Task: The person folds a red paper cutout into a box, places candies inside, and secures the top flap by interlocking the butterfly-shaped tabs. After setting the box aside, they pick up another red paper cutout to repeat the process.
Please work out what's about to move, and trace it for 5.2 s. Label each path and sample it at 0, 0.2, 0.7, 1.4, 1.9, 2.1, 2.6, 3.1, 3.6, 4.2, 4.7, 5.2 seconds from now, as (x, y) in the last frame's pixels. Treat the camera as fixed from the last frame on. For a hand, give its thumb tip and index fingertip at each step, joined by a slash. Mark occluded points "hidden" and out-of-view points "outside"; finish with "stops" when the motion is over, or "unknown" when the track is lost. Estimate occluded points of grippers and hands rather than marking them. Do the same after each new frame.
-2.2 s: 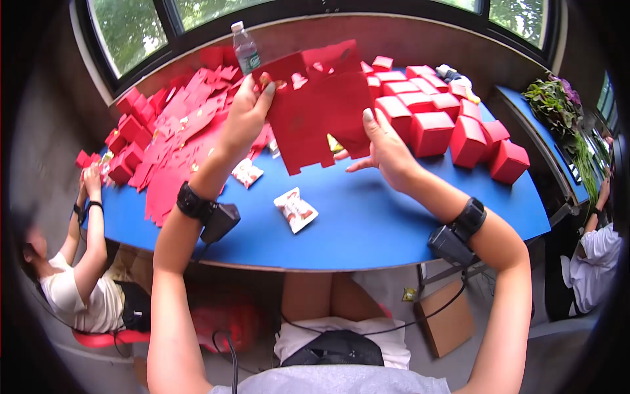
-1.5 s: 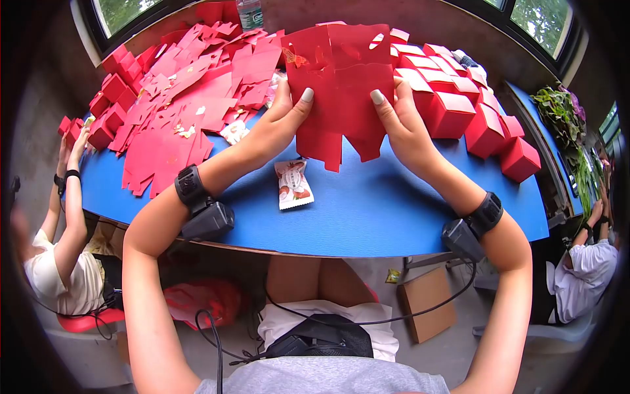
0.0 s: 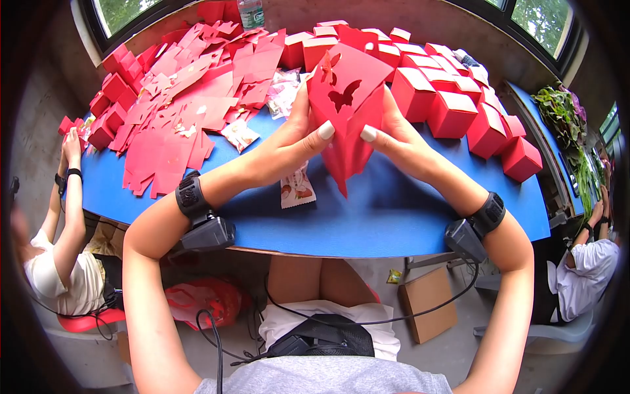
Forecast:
red paper box with butterfly tabs: (346, 106) (353, 108) (332, 107) (345, 115) (353, 114) (353, 113) (352, 113) (351, 112) (350, 112) (342, 117) (339, 115) (340, 112)
left hand: (335, 125)/(319, 73) (342, 161)/(315, 66) (309, 78)/(329, 87) (313, 91)/(320, 83) (328, 97)/(328, 83) (327, 99)/(327, 85) (325, 100)/(329, 94) (326, 102)/(330, 99) (349, 146)/(328, 88) (343, 143)/(330, 90) (334, 120)/(329, 95) (333, 155)/(328, 86)
right hand: (361, 128)/(361, 76) (351, 156)/(356, 81) (384, 102)/(379, 61) (352, 157)/(373, 61) (342, 91)/(336, 75) (349, 95)/(341, 77) (366, 136)/(366, 76) (373, 119)/(362, 80) (372, 119)/(362, 82) (359, 157)/(361, 71) (360, 142)/(357, 79) (355, 132)/(355, 86)

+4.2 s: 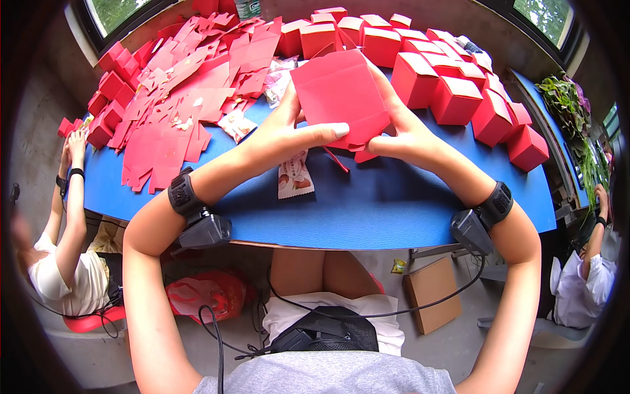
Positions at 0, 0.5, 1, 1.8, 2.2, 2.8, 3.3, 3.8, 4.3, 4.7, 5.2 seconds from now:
red paper box with butterfly tabs: (341, 102) (337, 101) (338, 98) (332, 91) (337, 98) (342, 98) (344, 102) (344, 101) (345, 106) stops
left hand: (342, 129)/(328, 76) (331, 105)/(326, 81) (330, 142)/(325, 71) (332, 100)/(320, 71) (333, 97)/(325, 71) (337, 116)/(323, 45) (346, 155)/(347, 62) (343, 132)/(347, 72) (337, 133)/(352, 78) (336, 139)/(353, 80) (333, 137)/(351, 79)
right hand: (359, 144)/(359, 55) (359, 128)/(355, 63) (354, 118)/(354, 71) (366, 103)/(356, 67) (358, 117)/(362, 53) (370, 95)/(356, 68) (385, 80)/(345, 79) (356, 115)/(356, 74) (351, 120)/(366, 62) (347, 124)/(367, 56) (358, 122)/(359, 62)

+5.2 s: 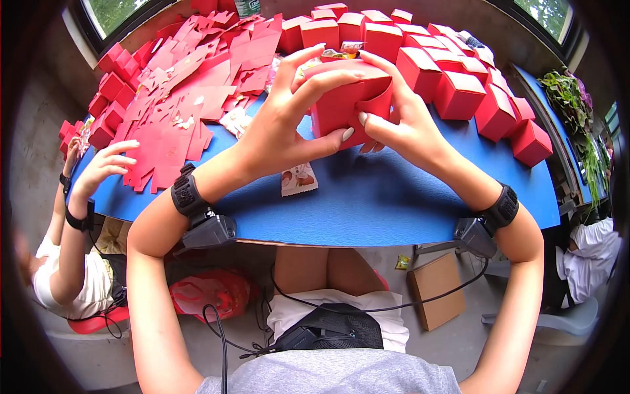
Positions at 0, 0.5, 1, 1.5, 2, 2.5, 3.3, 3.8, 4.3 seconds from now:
right hand: (362, 118)/(362, 57) (357, 115)/(361, 56) (364, 107)/(361, 59) (375, 90)/(364, 69) (377, 81)/(362, 69) (373, 81)/(364, 67) (363, 96)/(364, 66) (358, 101)/(365, 65) (357, 105)/(364, 66)

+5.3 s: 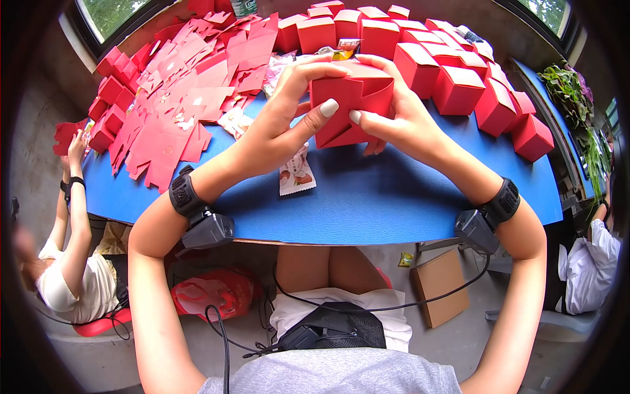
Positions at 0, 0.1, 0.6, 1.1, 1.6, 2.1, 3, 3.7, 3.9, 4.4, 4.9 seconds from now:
red paper box with butterfly tabs: (350, 104) (351, 105) (351, 104) (346, 102) (349, 100) (351, 140) (367, 128) (365, 144) (370, 137) (366, 139) (359, 144)
left hand: (334, 109)/(342, 73) (335, 109)/(343, 73) (333, 107)/(342, 71) (328, 101)/(334, 57) (329, 127)/(335, 45) (336, 121)/(323, 69) (349, 163)/(357, 92) (346, 168)/(361, 168) (354, 181)/(376, 120) (350, 166)/(339, 86) (328, 75)/(332, 39)
right hand: (353, 116)/(363, 60) (354, 115)/(362, 61) (353, 113)/(361, 60) (364, 93)/(361, 55) (395, 59)/(368, 48) (370, 81)/(352, 57) (395, 99)/(356, 65) (397, 104)/(358, 52) (398, 106)/(358, 52) (375, 110)/(358, 76) (377, 184)/(345, 86)

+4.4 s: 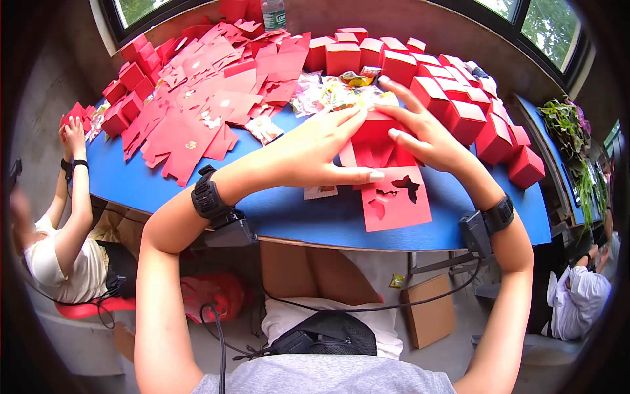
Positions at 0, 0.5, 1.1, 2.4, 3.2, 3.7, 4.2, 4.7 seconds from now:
red paper box with butterfly tabs: (384, 158) (379, 161) (377, 162) (372, 170) (375, 173) (377, 175) (378, 178) (374, 170)
green candy packet: (338, 94) (338, 94) (404, 88) (381, 163) (381, 163) hidden hidden hidden
pink candy packet: (308, 99) hidden hidden (318, 98) (387, 137) (397, 156) (399, 167) (398, 160)
left hand: (371, 179)/(366, 109) (361, 99)/(365, 68) (380, 103)/(403, 75) (316, 119)/(318, 85) (354, 103)/(374, 104) (381, 134)/(394, 123) (359, 169)/(387, 169) (362, 95)/(382, 97)
right hand: (393, 133)/(381, 103) (391, 197)/(371, 110) (389, 193)/(373, 119) (383, 191)/(377, 116) unknown

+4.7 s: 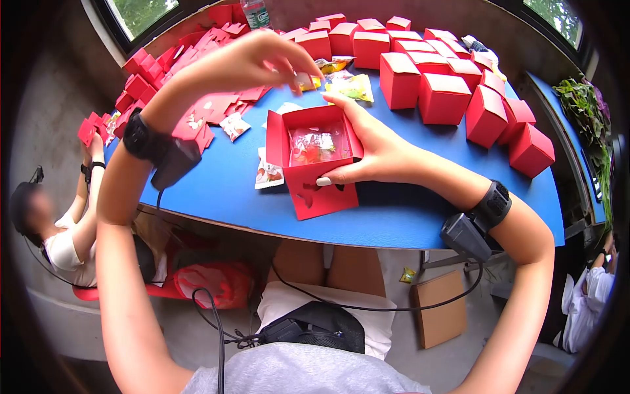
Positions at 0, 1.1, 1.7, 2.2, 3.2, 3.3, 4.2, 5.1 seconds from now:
red paper box with butterfly tabs: (317, 158) (318, 156) (318, 161) (323, 168) (318, 121) (318, 120) (320, 112) (323, 125)
yellow candy packet: (350, 88) (352, 88) (323, 120) (341, 148) hidden hidden (326, 116) (326, 116)
left hand: (293, 82)/(317, 80) (349, 103)/(367, 72) (293, 118)/(334, 89) (315, 207)/(340, 138) (284, 137)/(303, 96) (280, 132)/(317, 112) (295, 148)/(304, 128) (287, 167)/(298, 167)
right hand: (327, 184)/(323, 100) (334, 178)/(324, 94) (328, 183)/(327, 96) (330, 186)/(330, 87) (340, 130)/(361, 48) (336, 116)/(358, 50) (344, 114)/(338, 98) (346, 114)/(357, 107)

